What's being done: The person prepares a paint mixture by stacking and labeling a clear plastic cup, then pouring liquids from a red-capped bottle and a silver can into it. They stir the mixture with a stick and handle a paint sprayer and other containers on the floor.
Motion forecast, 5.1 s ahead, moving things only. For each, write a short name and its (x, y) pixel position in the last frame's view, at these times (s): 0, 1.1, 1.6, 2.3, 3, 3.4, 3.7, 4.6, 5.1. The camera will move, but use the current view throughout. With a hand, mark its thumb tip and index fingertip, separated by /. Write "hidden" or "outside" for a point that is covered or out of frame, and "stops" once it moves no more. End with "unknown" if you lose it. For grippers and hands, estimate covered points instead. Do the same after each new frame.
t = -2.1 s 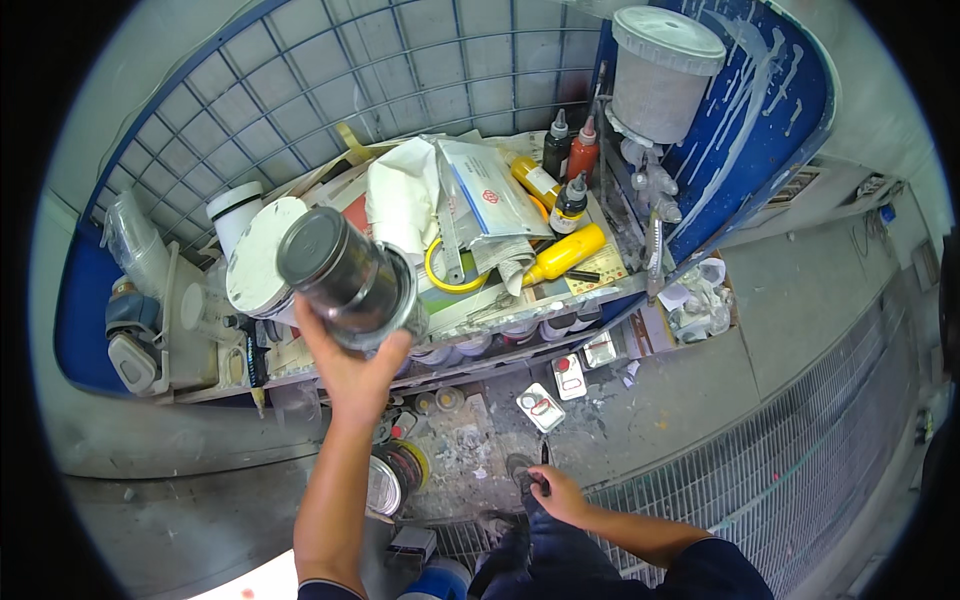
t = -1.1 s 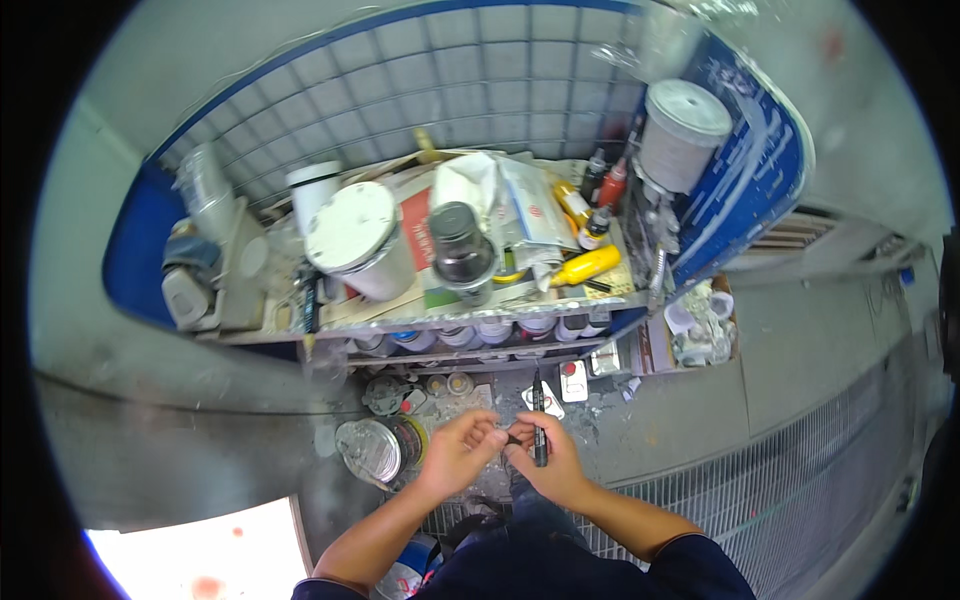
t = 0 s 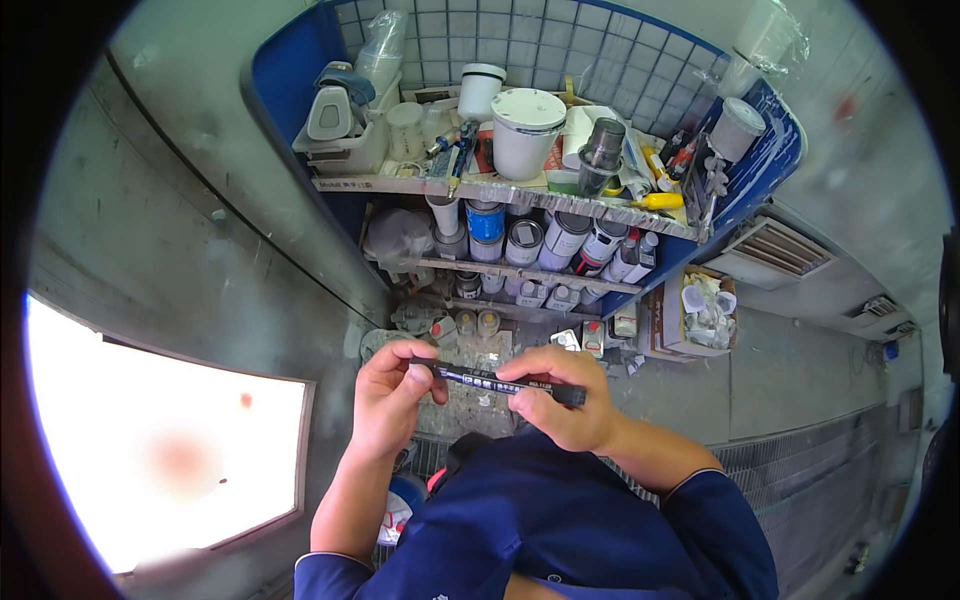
stacked plastic cups with dark paint: (600, 156) (600, 156) (593, 155) (564, 306) (566, 295) (544, 212) (540, 214) hidden hidden
black marker pen: (502, 385) (666, 211) stops
black marker cap: (425, 366) (644, 204) (640, 213) (640, 213) hidden hidden hidden hidden hidden
left hand: (422, 365)/(431, 351) (567, 241)/(522, 195) (604, 190)/(557, 146) (571, 340)/(524, 285) (546, 398)/(508, 355) (506, 506)/(479, 482) (530, 491)/(497, 479) (437, 231)/(417, 200) (423, 109)/(421, 104)
right hand: (514, 397)/(500, 370) (685, 217)/(680, 222) (662, 228)/(665, 216) (561, 342)/(564, 291) (544, 323)/(555, 296) (525, 230)/(542, 215) (522, 231)/(540, 214) (559, 370)/(559, 368) (582, 361)/(584, 361)

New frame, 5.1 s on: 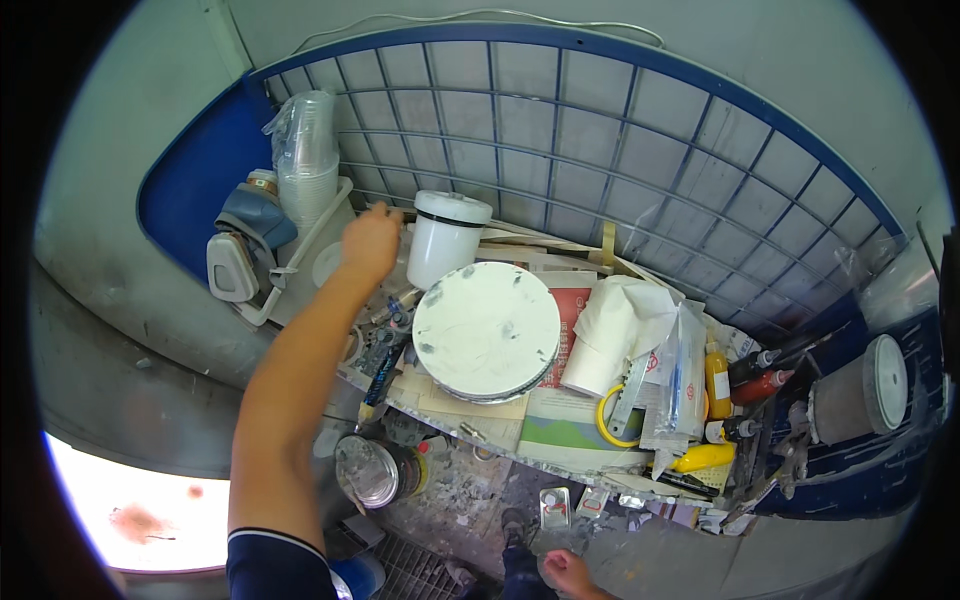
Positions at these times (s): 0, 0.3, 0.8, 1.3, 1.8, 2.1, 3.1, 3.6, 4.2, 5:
clear plastic cup: (386, 249) (388, 239) (384, 242) (389, 218) (270, 326) (283, 483) (333, 466) (342, 462) stops
wooden-handled paintbrush: (347, 494) (347, 494) (347, 494) (347, 494) (347, 494) (347, 494) (347, 494) (348, 499) (334, 513) hidden
left hand: (392, 234)/(391, 224) (370, 222)/(365, 213) (364, 223)/(358, 219) (367, 203)/(360, 202) (273, 346)/(277, 323) (289, 487)/(289, 480) (319, 459)/(322, 455) (330, 469)/(336, 467) (353, 513)/(344, 512) (315, 589)/(309, 591)
right hand: (544, 560)/(548, 558) (541, 555)/(545, 550) (540, 552)/(543, 546) (539, 557)/(542, 552) (515, 552)/(514, 545) (493, 572)/(493, 566) (378, 453)/(381, 436) (366, 456)/(373, 441) (421, 434)/(418, 427) (442, 452)/(440, 433)

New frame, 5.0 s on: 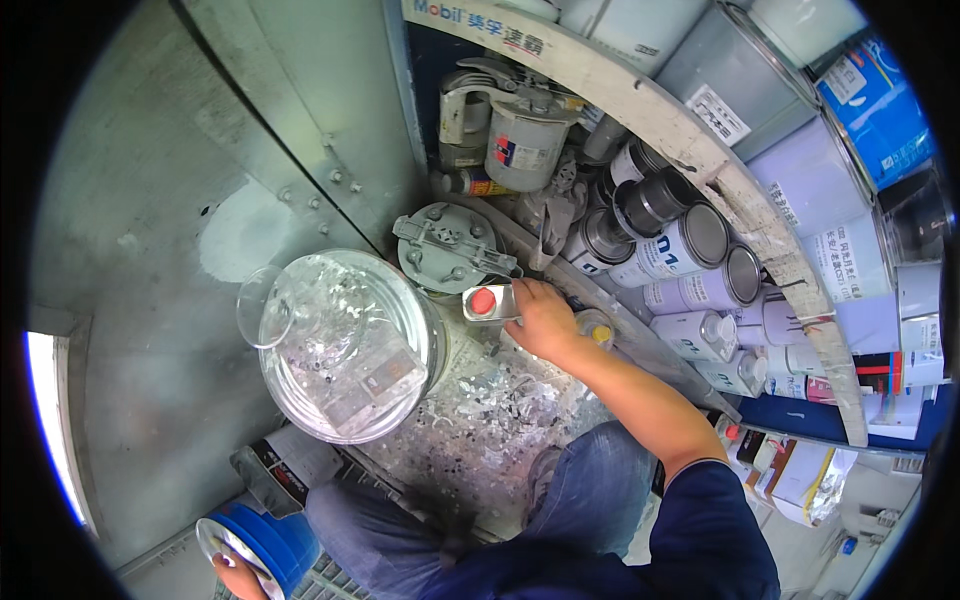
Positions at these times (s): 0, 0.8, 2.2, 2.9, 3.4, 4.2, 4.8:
rectangular metal can with red cap: (494, 304) (479, 300) (584, 372) (572, 381) (572, 381) (572, 381) hidden
paint can with grey pouring lid: (449, 249) (449, 249) (449, 249) (459, 250) (459, 256) (504, 365) (460, 565)
red screw cap: (483, 301) (471, 296) (588, 369) hidden hidden (576, 397) hidden
left hand: (224, 551)/(215, 551) (345, 514)/(341, 507) (359, 404)/(359, 401) (499, 468)/(499, 457) (477, 449)/(472, 435) (496, 462)/(484, 440) (576, 470)/(505, 351)
right hand: (511, 322)/(517, 281) (496, 310)/(492, 290) (590, 385)/(604, 354) (506, 285)/(520, 264) (490, 284)/(488, 276) (567, 352)/(570, 348) (843, 491)/(749, 454)

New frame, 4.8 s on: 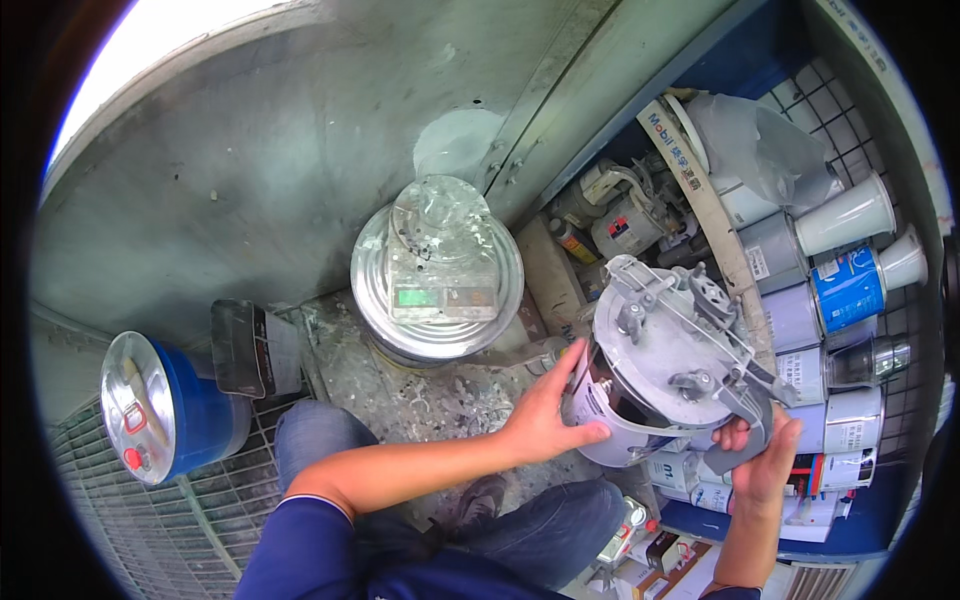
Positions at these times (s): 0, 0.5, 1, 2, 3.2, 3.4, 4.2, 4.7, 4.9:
paint can with grey pouring lid: (665, 364) (597, 259) (553, 195) (514, 159) (532, 150) stops
left hand: (607, 435)/(576, 341) (609, 374)/(553, 288) (604, 317)/(551, 254) (594, 283)/(563, 235) (587, 276)/(568, 223) (582, 278)/(565, 218) (558, 278)/(553, 217) stops
right hand: (805, 422)/(739, 427) (822, 217)/(753, 297) (692, 50)/(689, 121) (596, 22)/(618, 89) outside/(609, 47) outside/(615, 41) outside/(613, 40) outside/(626, 44) outside/(647, 66)

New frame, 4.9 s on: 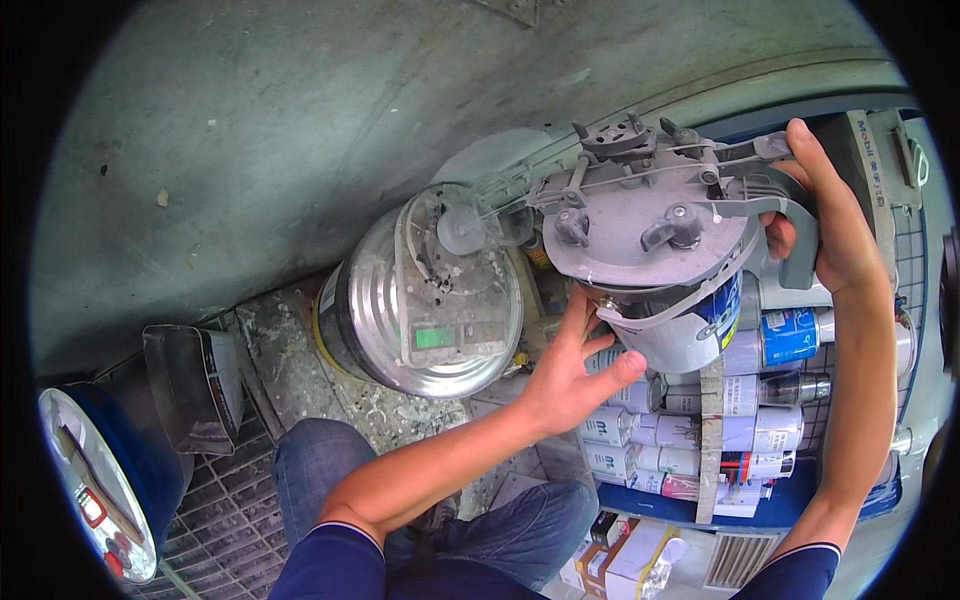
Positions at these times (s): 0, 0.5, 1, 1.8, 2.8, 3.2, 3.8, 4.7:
paint can with grey pouring lid: (654, 244) (660, 253) (660, 259) (661, 263) (658, 265) (662, 270) (694, 301) (629, 357)
left hand: (642, 361)/(586, 272) (642, 365)/(584, 273) (639, 364)/(597, 281) (643, 366)/(592, 275) (645, 369)/(592, 274) (643, 373)/(588, 279) (656, 415)/(598, 285) (356, 489)/(354, 454)
right hand: (787, 114)/(771, 212) (801, 130)/(777, 225) (794, 144)/(769, 209) unknown

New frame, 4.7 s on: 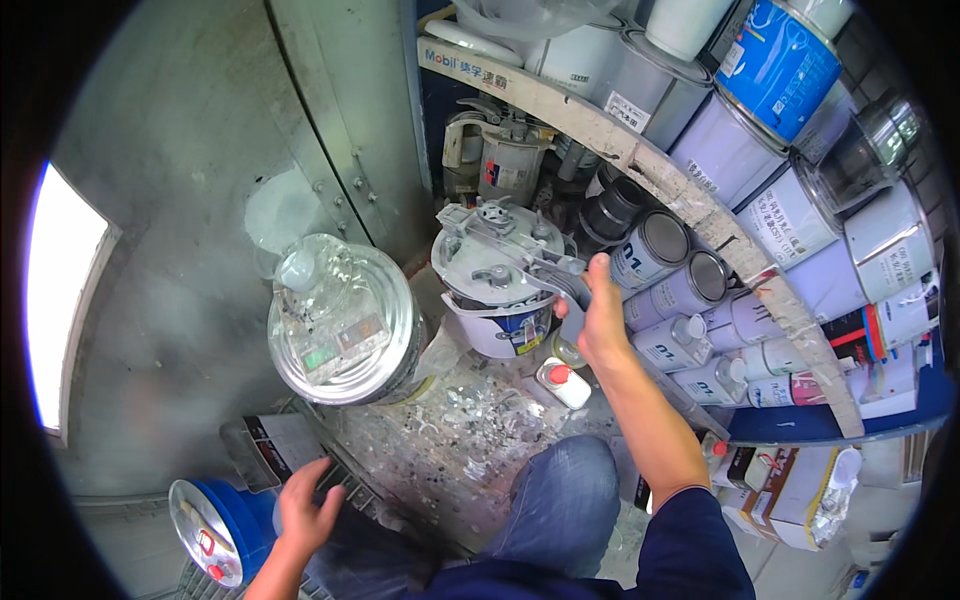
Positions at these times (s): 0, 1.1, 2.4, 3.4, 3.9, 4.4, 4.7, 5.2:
rectangular metal can with red cap: (559, 384) (559, 384) (556, 385) (490, 397) (506, 354) (510, 354) (502, 355) (499, 365)
paint can with grey pouring lid: (499, 279) (439, 251) (445, 261) stops
crumpled sheet of paper: hidden (456, 356) (495, 455) (455, 471) stops
red screw cap: (559, 374) (559, 374) (554, 376) (451, 379) (481, 331) (495, 334) (477, 335) (477, 350)
left hand: (340, 491)/(326, 464) (288, 532)/(276, 520) (477, 495)/(482, 490) (454, 380)/(437, 370) (489, 314)/(460, 325) (478, 346)/(496, 326) (475, 336)/(461, 329) (453, 353)/(475, 338)
right hand: (601, 255)/(556, 285) (471, 268)/(464, 287) (561, 409)/(579, 376) (504, 425)/(508, 369) (510, 384)/(536, 334) (518, 385)/(541, 331) (512, 386)/(535, 332) (513, 395)/(531, 339)

